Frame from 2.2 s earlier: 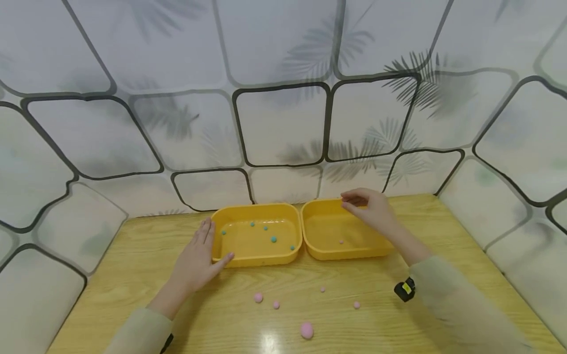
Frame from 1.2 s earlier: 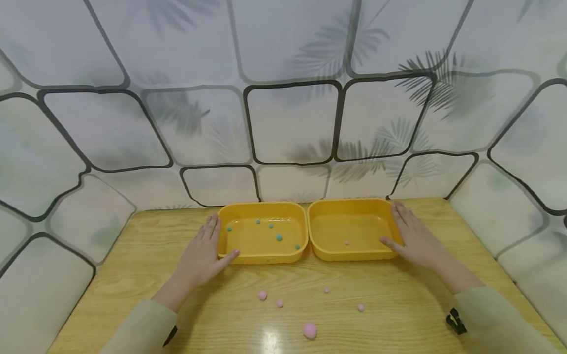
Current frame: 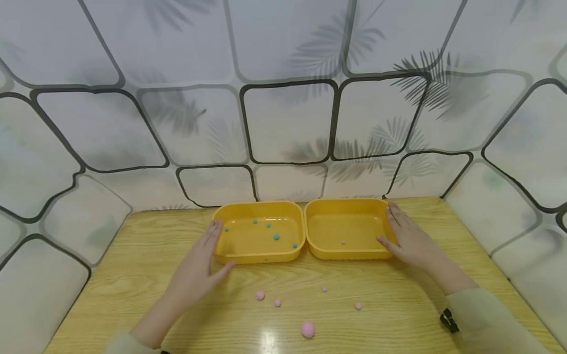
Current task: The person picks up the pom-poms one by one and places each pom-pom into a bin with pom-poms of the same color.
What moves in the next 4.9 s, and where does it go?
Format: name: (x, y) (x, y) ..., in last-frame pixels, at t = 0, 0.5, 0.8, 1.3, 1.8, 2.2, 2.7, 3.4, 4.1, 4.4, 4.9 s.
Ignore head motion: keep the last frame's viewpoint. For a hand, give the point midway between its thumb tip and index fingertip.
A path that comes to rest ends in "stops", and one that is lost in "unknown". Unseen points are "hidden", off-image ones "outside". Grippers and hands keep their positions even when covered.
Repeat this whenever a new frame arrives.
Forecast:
medium pink pom-pom: (260, 295) (260, 295) (260, 295) (260, 295) (260, 295) (260, 294) (260, 291) (281, 281) (303, 254) (311, 242) (319, 228)
left hand: (229, 240) (241, 264) (248, 276) (255, 284) (262, 295) (262, 296) (265, 292) (285, 281) (307, 254) (314, 242) (322, 227)

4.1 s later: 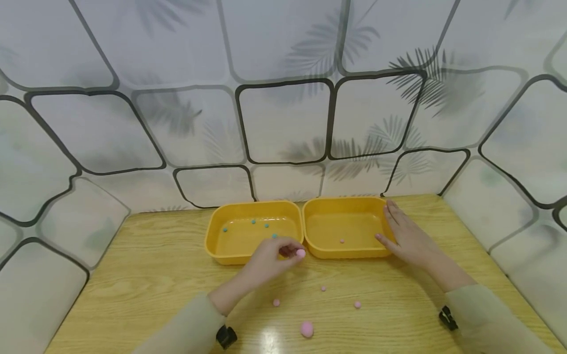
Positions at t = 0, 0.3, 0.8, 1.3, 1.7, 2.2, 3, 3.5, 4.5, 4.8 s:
medium pink pom-pom: (301, 254) (309, 241) (317, 227) (322, 219) (324, 218) (340, 236) stops
left hand: (305, 254) (312, 241) (320, 226) (325, 221) (325, 217) (322, 215) (313, 233) (296, 247) (272, 286) (273, 291)

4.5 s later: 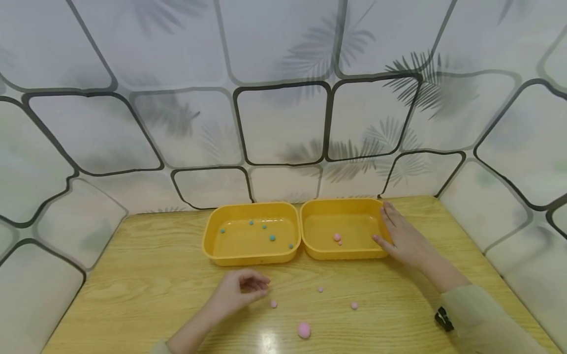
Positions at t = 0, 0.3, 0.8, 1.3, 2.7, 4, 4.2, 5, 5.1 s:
small pink pom-pom: (274, 304) (274, 304) (274, 304) (274, 304) (287, 263) (309, 213) (312, 211) (314, 226) (314, 226)
left hand: (269, 287) (270, 292) (276, 300) (276, 306) (290, 264) (312, 212) stops

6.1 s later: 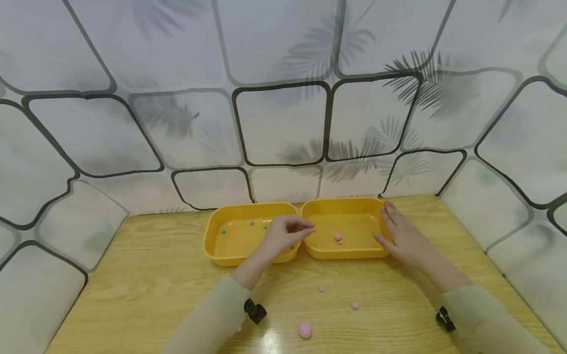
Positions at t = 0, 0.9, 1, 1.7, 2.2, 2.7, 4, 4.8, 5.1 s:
large pink pom-pom: (305, 330) (305, 330) (305, 330) (305, 330) (305, 330) (305, 331) (316, 291) (330, 253) (328, 234)
left hand: (313, 229) (312, 278) (311, 283) (309, 309) (310, 325) (308, 334) (322, 292) (334, 254) (331, 235)

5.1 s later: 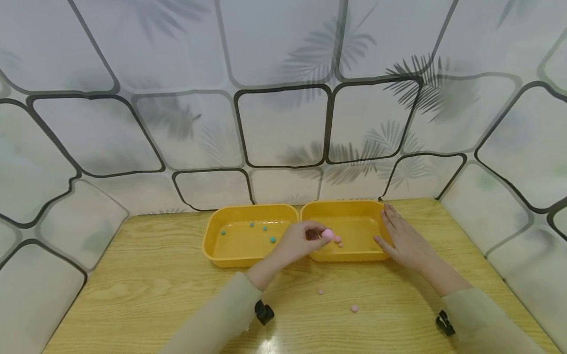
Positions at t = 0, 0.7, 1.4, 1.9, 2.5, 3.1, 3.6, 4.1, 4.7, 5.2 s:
large pink pom-pom: (328, 235) (329, 219) (328, 215) (359, 220) stops
left hand: (331, 237) (332, 220) (331, 216) (330, 216) (328, 226) (324, 240) (323, 261) (320, 281) (320, 289) (321, 290)

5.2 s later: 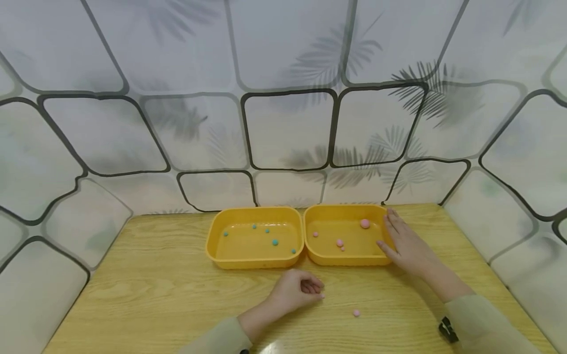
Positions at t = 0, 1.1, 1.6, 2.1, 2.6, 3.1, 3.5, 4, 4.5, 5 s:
tiny pink pom-pom: (322, 296) (323, 296) (323, 294) (327, 289) (334, 273) (335, 252) (332, 240) (333, 231) (332, 225) hidden
left hand: (323, 294) (323, 297) (324, 294) (327, 290) (335, 272) (337, 251) (333, 240) (335, 230) (334, 225) (332, 222)

